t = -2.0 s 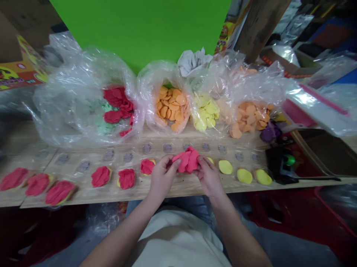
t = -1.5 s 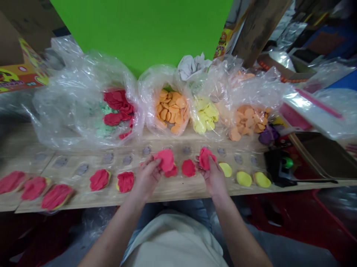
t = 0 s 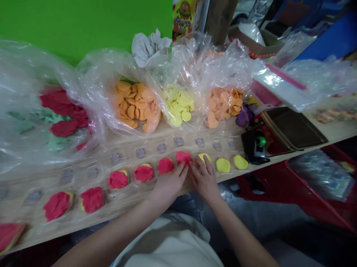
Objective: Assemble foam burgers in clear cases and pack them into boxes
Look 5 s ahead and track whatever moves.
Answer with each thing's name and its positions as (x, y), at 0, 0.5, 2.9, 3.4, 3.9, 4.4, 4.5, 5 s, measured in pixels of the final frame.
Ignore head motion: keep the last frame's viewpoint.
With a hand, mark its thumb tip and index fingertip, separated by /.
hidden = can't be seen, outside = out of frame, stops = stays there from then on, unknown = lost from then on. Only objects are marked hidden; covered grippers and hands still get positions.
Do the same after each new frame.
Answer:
bunch of red foam slices: (173, 176) (174, 169) (203, 158) stops
red foam slice: hidden hidden hidden (193, 156) (222, 163) stops
red foam slice: hidden hidden (61, 128) (180, 174) (204, 183) (209, 179) (205, 168) (210, 162)
left hand: (176, 178)/(188, 166) (177, 155)/(182, 154) (32, 119)/(58, 119) (190, 163)/(190, 152) (216, 175)/(225, 167) (222, 167)/(225, 166) (215, 156)/(219, 156) (211, 157)/(215, 153)
right hand: (193, 174)/(190, 164) (193, 169)/(190, 159) (164, 163)/(162, 156) (202, 154)/(199, 153) (229, 162)/(229, 156) (230, 168)/(228, 159) (233, 167)/(232, 158) (228, 172)/(228, 164)

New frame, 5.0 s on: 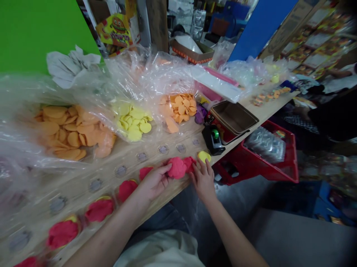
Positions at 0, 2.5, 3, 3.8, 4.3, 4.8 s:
red foam slice: (177, 168) (201, 159) stops
bunch of orange foam slices: hidden hidden hidden hidden (166, 124) (168, 131)
right hand: (193, 173)/(192, 165) (192, 157)/(190, 150) (176, 112)/(174, 108) (167, 125)/(165, 109) (164, 131)/(163, 117) (166, 125)/(165, 121)

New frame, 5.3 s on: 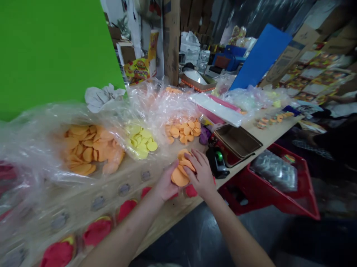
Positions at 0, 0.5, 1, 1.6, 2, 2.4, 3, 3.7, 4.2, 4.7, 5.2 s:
bunch of orange foam slices: (182, 172) (187, 194) (189, 195) (184, 184) (179, 183) (180, 188) (167, 198) (175, 230) (151, 230) (157, 230) (163, 218)
orange foam slice: hidden hidden (209, 189) (223, 185) (211, 174) (207, 179) stops
orange foam slice: hidden hidden hidden hidden hidden hidden hidden (178, 209) (170, 189) (173, 186) (173, 186)
left hand: (179, 159)/(186, 158) (188, 182)/(194, 184) (193, 189)/(196, 188) (191, 187)/(188, 180) (184, 185)/(183, 181) (183, 190)/(184, 186) (174, 201)/(174, 195) (180, 229)/(182, 215) (155, 224)/(159, 206) (155, 236)/(159, 203) (161, 226)/(165, 201)
right hand: (186, 167)/(185, 154) (202, 192)/(198, 184) (219, 186)/(216, 183) (233, 184)/(230, 182) (215, 181)/(212, 174) (208, 194)/(207, 182) (198, 186)/(196, 183) (189, 204)/(187, 199) (173, 198)/(167, 193) (179, 194)/(184, 178) (173, 192)/(179, 176)

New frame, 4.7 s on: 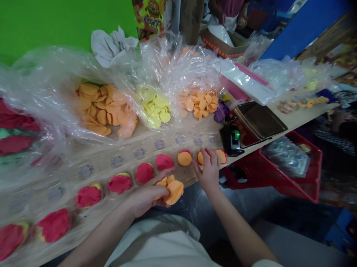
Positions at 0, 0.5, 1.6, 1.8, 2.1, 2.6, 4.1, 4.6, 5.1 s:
bunch of orange foam slices: (170, 190) (175, 181) (158, 163) (155, 165) (150, 168) (147, 169) (111, 193) (97, 197) (93, 201)
left hand: (171, 194)/(172, 169) (177, 187)/(178, 168) (160, 165)/(161, 164) (157, 164)/(156, 161) (152, 177)/(159, 164) (152, 180)/(160, 164) (119, 189)/(124, 182) (103, 183)/(113, 177) (86, 197)/(94, 187)
right hand: (191, 163)/(198, 150) (186, 161)/(193, 148) (166, 161)/(168, 155) (166, 161)/(166, 156) (167, 168)/(166, 163) (167, 172)/(167, 169) (140, 186)/(136, 178) (140, 190)/(138, 174) (97, 207)/(106, 181)

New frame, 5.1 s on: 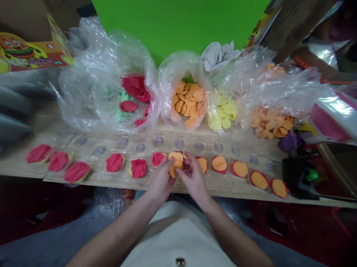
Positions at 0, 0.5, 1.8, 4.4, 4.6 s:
bunch of orange foam slices: (175, 163) (157, 159) (163, 155) hidden hidden
bunch of orange foam slices: hidden hidden hidden (273, 127) (285, 133)
left hand: (176, 158)/(178, 154) (157, 157)/(158, 153) (148, 165)/(149, 160) unknown
right hand: (178, 169)/(183, 154) (182, 168)/(177, 163) (163, 161)/(162, 158) (272, 127)/(274, 125) (289, 127)/(286, 127)

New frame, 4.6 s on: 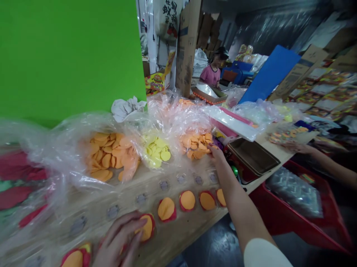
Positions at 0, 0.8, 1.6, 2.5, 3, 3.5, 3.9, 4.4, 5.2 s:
bunch of orange foam slices: (208, 148) outside hidden outside hidden hidden hidden hidden hidden
orange foam slice: hidden (77, 251) outside outside outside outside outside outside hidden
right hand: (207, 142)/(206, 142) (81, 254)/(78, 251) outside outside unknown

